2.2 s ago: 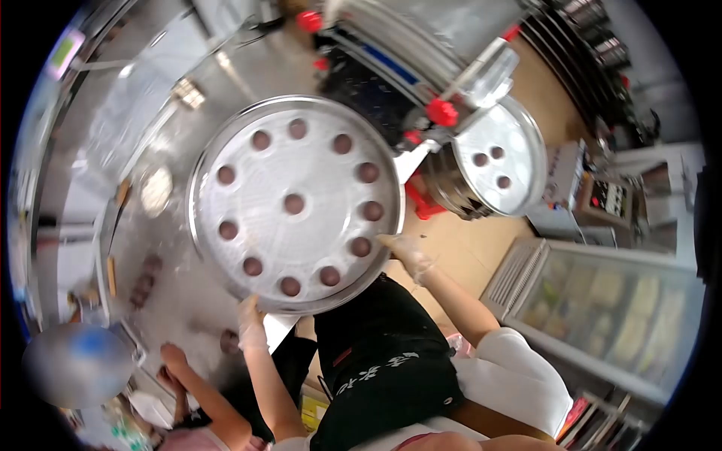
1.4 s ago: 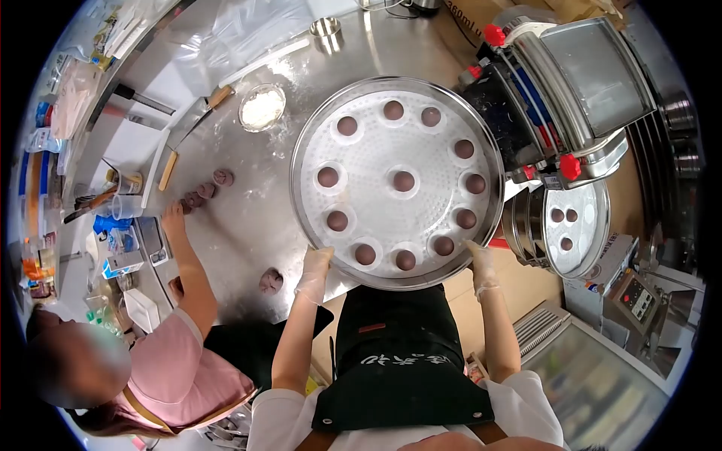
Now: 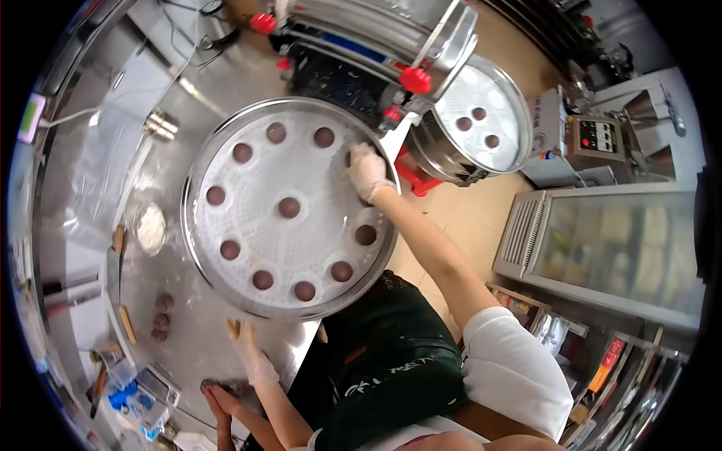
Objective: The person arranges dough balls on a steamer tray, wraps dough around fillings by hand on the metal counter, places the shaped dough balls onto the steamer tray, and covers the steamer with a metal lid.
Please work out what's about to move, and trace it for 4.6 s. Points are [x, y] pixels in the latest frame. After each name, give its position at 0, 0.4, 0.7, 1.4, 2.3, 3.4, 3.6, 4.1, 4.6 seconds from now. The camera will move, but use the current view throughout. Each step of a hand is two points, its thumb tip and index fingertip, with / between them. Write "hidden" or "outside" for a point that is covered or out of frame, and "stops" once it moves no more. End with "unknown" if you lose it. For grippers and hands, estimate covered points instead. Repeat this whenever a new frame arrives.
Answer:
purple dough ball on paper liner: [352, 159] [361, 165] [477, 154] [478, 84] [486, 80] stops
left hand: [247, 322]/[231, 317] [228, 317]/[200, 313] [260, 279]/[225, 266] [414, 210]/[405, 191] [423, 205]/[410, 188] [422, 201]/[411, 190] [425, 194]/[413, 183] stops
right hand: [352, 166]/[354, 152] [354, 173]/[354, 161] [469, 159]/[468, 148] [475, 89]/[477, 81] [469, 76]/[472, 71] [470, 83]/[470, 88] [470, 83]/[467, 87] [498, 97]/[506, 95] [498, 104]/[501, 105]

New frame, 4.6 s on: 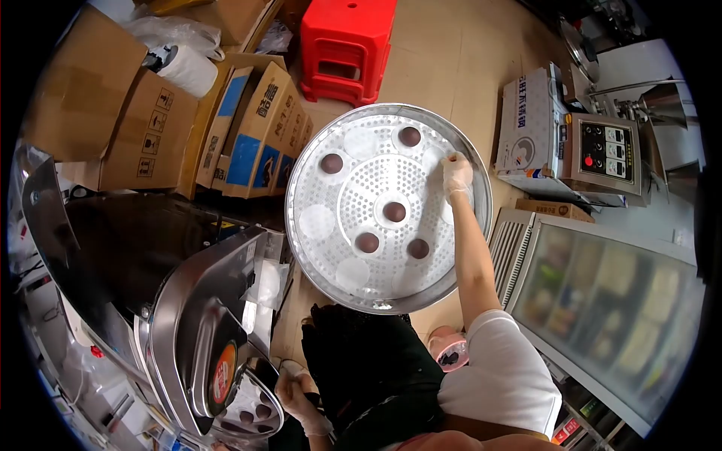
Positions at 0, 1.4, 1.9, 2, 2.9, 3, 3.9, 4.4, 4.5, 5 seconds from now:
round metal steamer tray: [248, 410] [212, 386] [215, 374] stops
purple dough ball on paper liner: [259, 375] [259, 375] [241, 362] [239, 352] [238, 362] stops
purple dough ball on paper liner: [247, 416] [247, 416] [247, 416] [247, 416] [241, 421] [241, 420] [237, 426] stops
left hand: [293, 385]/[284, 372] [247, 434]/[243, 424] [262, 445]/[253, 443] [256, 450]/[242, 450] [258, 411]/[243, 413] [246, 416]/[242, 418] [187, 387]/[179, 390] [215, 403]/[206, 405] [228, 408]/[215, 409] [235, 421]/[212, 425]
right hand: [442, 161]/[448, 160] [252, 419]/[236, 416] [245, 369]/[237, 360] [242, 358]/[232, 349] [258, 405]/[239, 396] [255, 412]/[240, 407] [307, 417]/[295, 411] [304, 417]/[293, 411] [305, 417]/[294, 412] [277, 413]/[279, 395]

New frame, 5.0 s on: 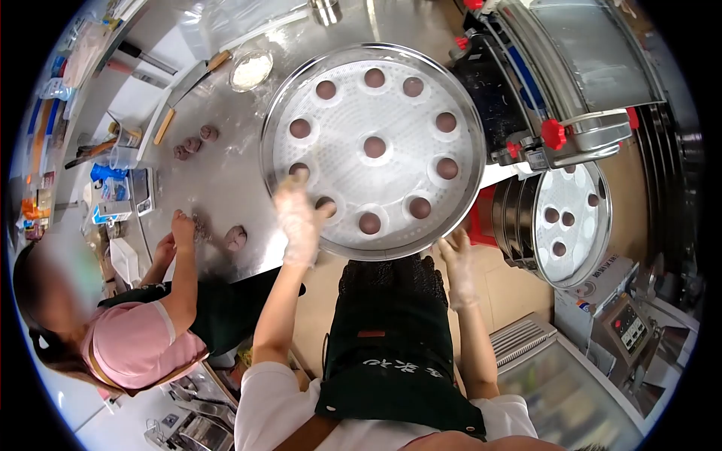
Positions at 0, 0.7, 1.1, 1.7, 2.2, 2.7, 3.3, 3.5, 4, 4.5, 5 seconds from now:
round metal steamer tray: [373, 151] [377, 189] [438, 305] [566, 347] [628, 313] [642, 217] [612, 130] [608, 123] stops
left hand: [326, 205]/[302, 173] [295, 279]/[291, 266] [354, 372]/[355, 352] [517, 367]/[521, 354] [613, 317]/[615, 300] [624, 234]/[620, 221] [605, 158]/[597, 147] [605, 152]/[598, 148] [600, 253]/[601, 254] [560, 350]/[564, 346] [507, 377]/[510, 375]
right hand: [440, 237]/[451, 227] [424, 298]/[420, 294] [449, 385]/[445, 385] [534, 410]/[535, 401] [597, 366]/[597, 359] [643, 269]/[642, 268] [630, 172]/[626, 169] [628, 163]/[624, 159] [629, 180]/[627, 182] [600, 287]/[596, 289] [529, 333]/[521, 334]

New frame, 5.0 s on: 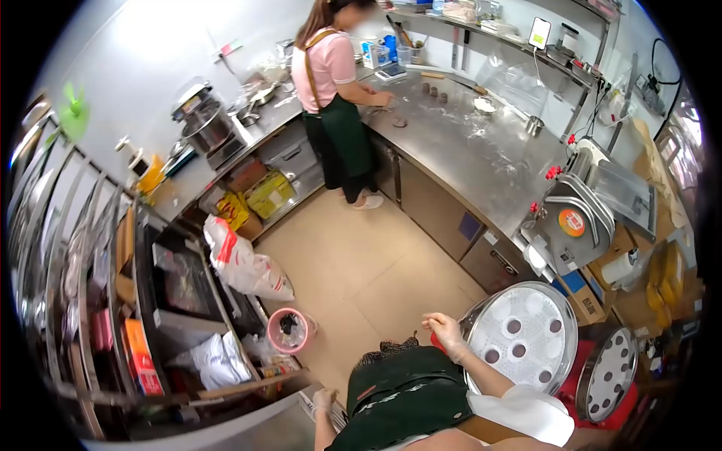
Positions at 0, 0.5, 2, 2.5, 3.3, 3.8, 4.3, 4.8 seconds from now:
lump of purple dough: [399, 122] [399, 122] [449, 142] [452, 140] [455, 143] [455, 150] stops
left hand: [335, 388]/[336, 393] [344, 205]/[341, 210] [448, 152]/[451, 146] [450, 150]/[449, 150] [452, 148]/[452, 148] [447, 152]/[453, 152] [448, 152]/[453, 150] [448, 147]/[455, 148]
right hand: [430, 320]/[424, 317] [430, 231]/[427, 230] [456, 129]/[459, 130] [458, 131]/[457, 138] [464, 138]/[461, 144] [464, 145]/[464, 147] stops

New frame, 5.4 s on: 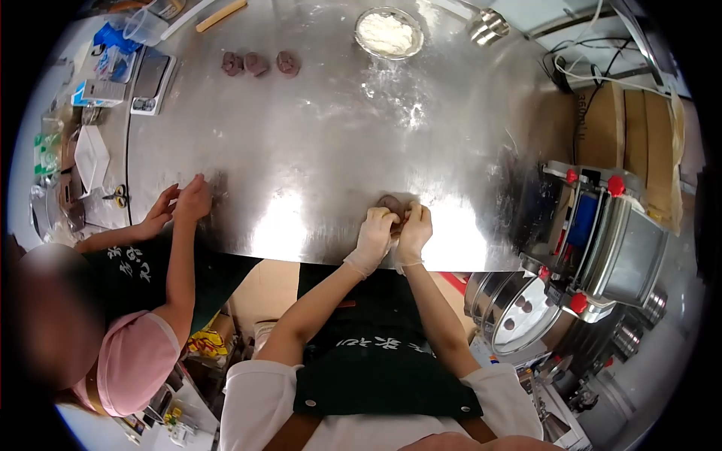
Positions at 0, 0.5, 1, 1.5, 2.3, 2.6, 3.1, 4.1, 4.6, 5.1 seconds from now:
lump of purple dough: [391, 210] [382, 204] [388, 198] [405, 198] [414, 206] [413, 214] [409, 224] [409, 212] [405, 227] [418, 234]
left hand: [398, 228]/[398, 218] [388, 219]/[384, 207] [387, 209]/[393, 200] [403, 213]/[405, 197] [405, 220]/[415, 200] [401, 227]/[418, 209] [401, 230]/[418, 210] [403, 222]/[416, 196] [400, 239]/[416, 218] [414, 255]/[433, 223]
right hand: [416, 205]/[409, 203] [360, 171]/[375, 177] [386, 167]/[392, 181] [418, 171]/[413, 185] [427, 190]/[425, 192] [425, 200]/[422, 203] [427, 204]/[426, 210] [426, 191]/[425, 198] [427, 204]/[427, 210] [442, 242]/[440, 239]

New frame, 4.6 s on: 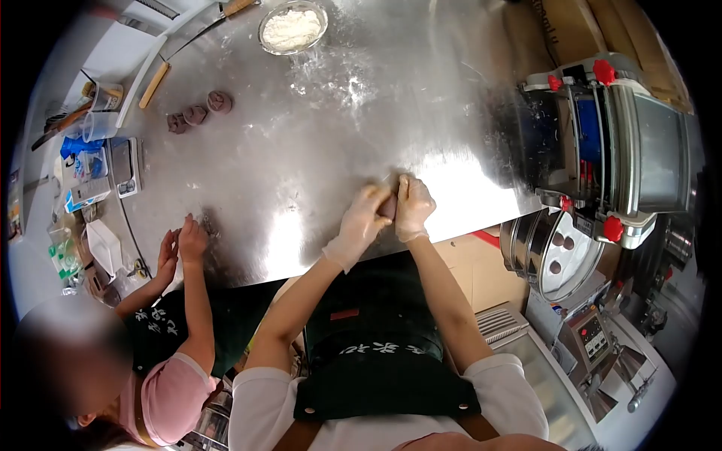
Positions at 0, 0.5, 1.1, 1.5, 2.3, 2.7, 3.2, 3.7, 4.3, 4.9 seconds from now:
lump of purple dough: [388, 206] [405, 209] [436, 233] [454, 237] [466, 240] [460, 237] [468, 246] [475, 240] [471, 230] [485, 228]
left hand: [388, 220]/[394, 193] [411, 231]/[415, 192] [460, 237]/[432, 189] [468, 237]/[464, 202] [482, 233]/[481, 200] [477, 236]/[457, 182] [482, 234]/[471, 182] [480, 232]/[485, 179] [470, 216]/[464, 169] [485, 216]/[493, 168]
right hand: [402, 174]/[407, 180] [437, 208]/[436, 205] [439, 207]/[411, 202] [484, 213]/[428, 202] [495, 216]/[453, 188] [493, 220]/[446, 187] [482, 210]/[437, 183] [486, 207]/[437, 188] [486, 194]/[442, 179] [494, 190]/[443, 168]

